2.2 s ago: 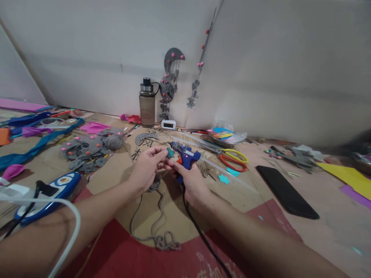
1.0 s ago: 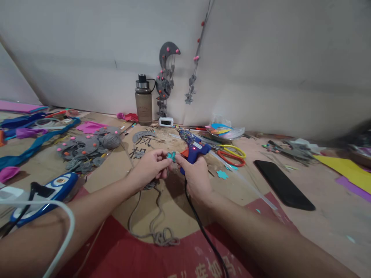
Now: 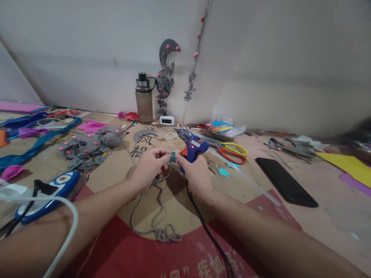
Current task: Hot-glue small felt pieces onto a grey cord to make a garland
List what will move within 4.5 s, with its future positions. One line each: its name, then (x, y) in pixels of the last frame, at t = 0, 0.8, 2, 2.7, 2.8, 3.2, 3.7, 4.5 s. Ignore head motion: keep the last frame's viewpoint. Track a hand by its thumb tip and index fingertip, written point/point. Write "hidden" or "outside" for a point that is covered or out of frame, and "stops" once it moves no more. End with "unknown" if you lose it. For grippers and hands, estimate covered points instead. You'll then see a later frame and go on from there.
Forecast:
blue hot glue gun: (194, 147) (179, 152) (179, 152) (179, 152) (179, 152) (180, 152) (188, 145) (187, 149)
small teal felt star: (173, 157) (155, 142) (156, 142) (155, 143) (155, 143) (156, 143) (151, 141) (155, 140)
left hand: (173, 153)/(170, 158) (156, 141)/(152, 146) (156, 141)/(153, 144) (156, 141)/(153, 144) (156, 141)/(153, 144) (156, 141)/(153, 145) (151, 140)/(148, 143) (154, 138)/(152, 140)
right hand: (177, 153)/(181, 154) (172, 160)/(172, 158) (172, 160)/(172, 155) (172, 161)/(173, 158) (172, 161)/(173, 157) (173, 161)/(173, 158) (179, 151)/(179, 155) (155, 147)/(164, 142)

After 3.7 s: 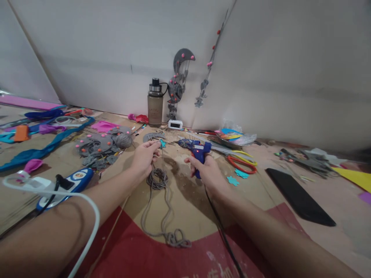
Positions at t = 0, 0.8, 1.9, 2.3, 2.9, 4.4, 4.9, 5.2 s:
small teal felt star: (162, 144) (167, 143) (170, 148) stops
grey cord: (168, 213) (169, 210) (171, 214) (171, 215) (172, 215) (177, 236) (177, 200) (177, 198)
left hand: (163, 143)/(160, 145) (166, 141)/(164, 143) (171, 146)/(169, 149) (172, 147)/(170, 150) (173, 150)/(172, 152) (174, 186)/(187, 201) unknown
right hand: (190, 156)/(189, 159) (167, 150)/(176, 145) (175, 147)/(177, 150) stops

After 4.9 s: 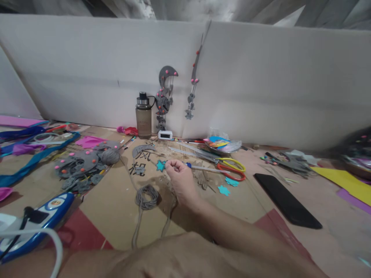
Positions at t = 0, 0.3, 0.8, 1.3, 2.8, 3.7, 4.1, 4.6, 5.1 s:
grey cord: (168, 222) (168, 219) (164, 236) stops

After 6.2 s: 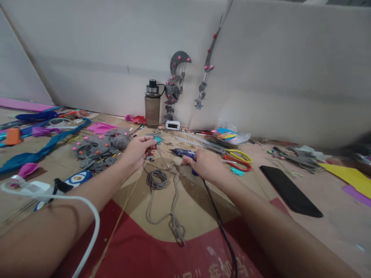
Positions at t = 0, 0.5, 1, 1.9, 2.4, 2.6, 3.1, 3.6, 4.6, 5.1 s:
blue hot glue gun: (188, 155) (193, 147) (189, 147) (179, 147) (180, 147) (180, 147) (180, 147) (180, 148) (186, 147) (191, 150)

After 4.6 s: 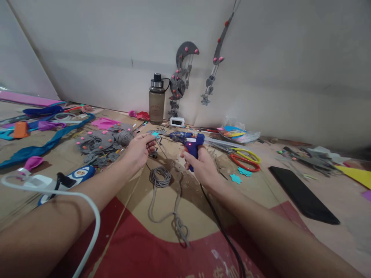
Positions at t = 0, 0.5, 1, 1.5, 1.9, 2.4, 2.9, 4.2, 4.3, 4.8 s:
blue hot glue gun: (191, 144) (196, 147) (201, 153) stops
small teal felt star: (155, 134) (159, 136) (159, 132) (161, 134) (161, 135) (164, 138) (168, 142) (172, 146) (171, 146) (163, 139)
left hand: (156, 136)/(153, 137) (163, 138)/(157, 139) (163, 135)/(156, 137) (167, 138)/(160, 135) (168, 138)/(161, 137) (171, 141)/(168, 139) (177, 146)/(173, 143) (179, 150)/(177, 152) (178, 150)/(175, 153) (170, 142)/(166, 145)
right hand: (186, 151)/(185, 149) (191, 151)/(199, 155) (164, 152)/(171, 143) (174, 133)/(173, 141) (171, 141)/(173, 138) (176, 137)/(176, 144) (176, 136)/(178, 152) (175, 138)/(178, 156) (174, 138)/(179, 158) (173, 141)/(173, 141)

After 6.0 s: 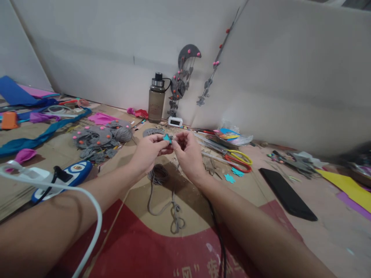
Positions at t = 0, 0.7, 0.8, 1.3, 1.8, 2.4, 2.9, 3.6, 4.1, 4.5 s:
right hand: (173, 141)/(176, 138) (174, 139)/(172, 140) (175, 139)/(173, 138) (175, 138)/(173, 144) (175, 138)/(174, 146) (174, 138)/(174, 146) (174, 139)/(172, 146) (174, 139)/(174, 147) (172, 142)/(172, 142) (172, 142)/(172, 144)

